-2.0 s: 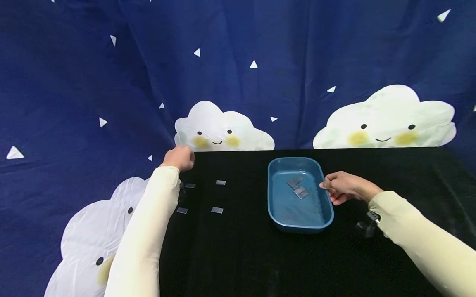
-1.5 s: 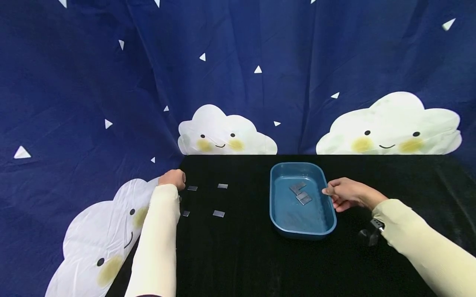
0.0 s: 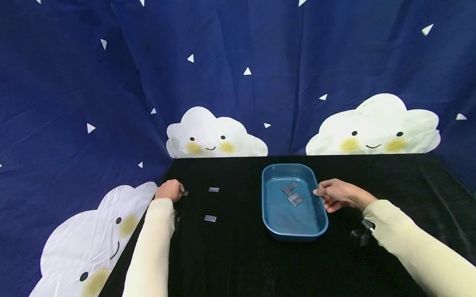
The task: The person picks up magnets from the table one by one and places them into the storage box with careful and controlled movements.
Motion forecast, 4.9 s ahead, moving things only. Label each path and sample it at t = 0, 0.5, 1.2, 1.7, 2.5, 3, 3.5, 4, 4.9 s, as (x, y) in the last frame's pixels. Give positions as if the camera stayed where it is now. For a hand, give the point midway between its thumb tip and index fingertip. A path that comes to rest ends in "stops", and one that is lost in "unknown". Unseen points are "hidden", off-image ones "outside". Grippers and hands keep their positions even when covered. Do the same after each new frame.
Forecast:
small gray rectangular magnet: (184, 193) (184, 194) (185, 189) (194, 170) (232, 161) (244, 167) (256, 175) (272, 191) (287, 191)
left hand: (183, 193) (183, 193) (183, 191) (192, 175) (230, 168) (242, 171) (255, 179) (271, 191) (286, 187)

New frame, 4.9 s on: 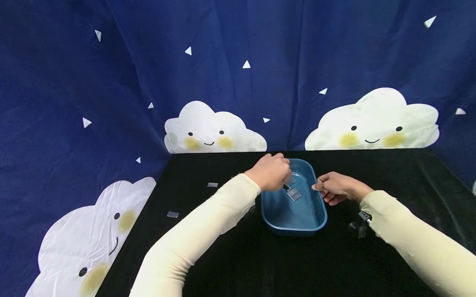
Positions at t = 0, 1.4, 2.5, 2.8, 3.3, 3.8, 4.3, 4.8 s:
small gray rectangular magnet: (286, 187) hidden (287, 203) stops
left hand: (285, 183) (292, 185) (285, 182) (267, 172) (229, 174) (199, 180) (190, 186) (171, 211)

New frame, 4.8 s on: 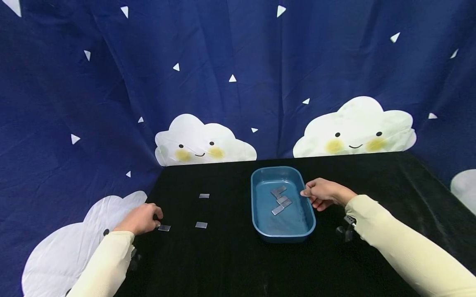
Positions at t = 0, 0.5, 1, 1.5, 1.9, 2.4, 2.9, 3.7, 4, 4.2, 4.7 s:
small gray rectangular magnet: (164, 228) (164, 228) (164, 228) (165, 227) (165, 227) (165, 226) (162, 222) (175, 195) (180, 189) (187, 184) (205, 181)
left hand: (162, 222) (160, 230) (160, 227) (166, 226) (164, 228) (164, 230) (163, 226) (176, 200) (181, 194) (187, 187) (206, 183)

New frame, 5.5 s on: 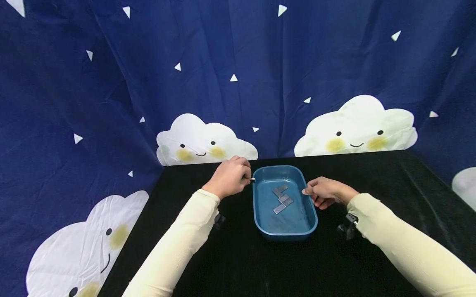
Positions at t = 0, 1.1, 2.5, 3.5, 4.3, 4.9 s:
small gray rectangular magnet: (251, 179) (286, 190) (301, 203) hidden (281, 200) (281, 200)
left hand: (251, 181) (282, 188) (301, 198) (303, 199) (276, 183) (244, 179)

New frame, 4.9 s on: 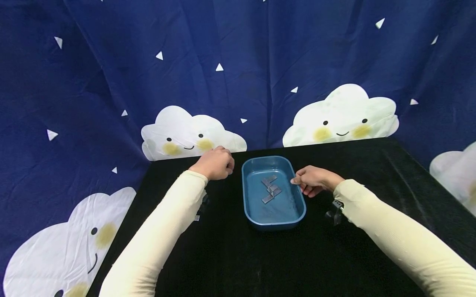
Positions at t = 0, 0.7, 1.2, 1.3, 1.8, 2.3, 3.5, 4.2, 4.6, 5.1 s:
small gray rectangular magnet: (195, 189) (195, 189) (195, 189) (195, 189) (195, 189) (195, 189) (197, 186) (189, 168) (197, 163) (218, 150)
left hand: (232, 172) (199, 183) (192, 191) (190, 191) (180, 190) (195, 188) (197, 189) (190, 173) (196, 167) (216, 155)

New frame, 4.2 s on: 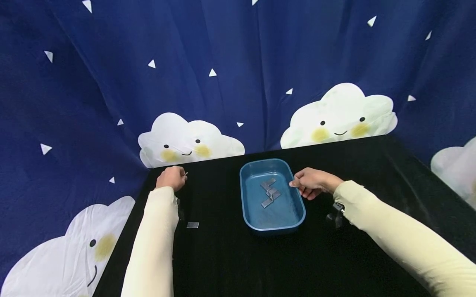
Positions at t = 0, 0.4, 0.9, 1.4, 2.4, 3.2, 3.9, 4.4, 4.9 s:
small gray rectangular magnet: (185, 174) (193, 168) (214, 155) (228, 158) (240, 170) (247, 174) (253, 182) (258, 189) (258, 189)
left hand: (187, 179) (193, 173) (212, 160) (226, 161) (238, 174) (247, 177) (252, 183) (248, 178) (226, 172)

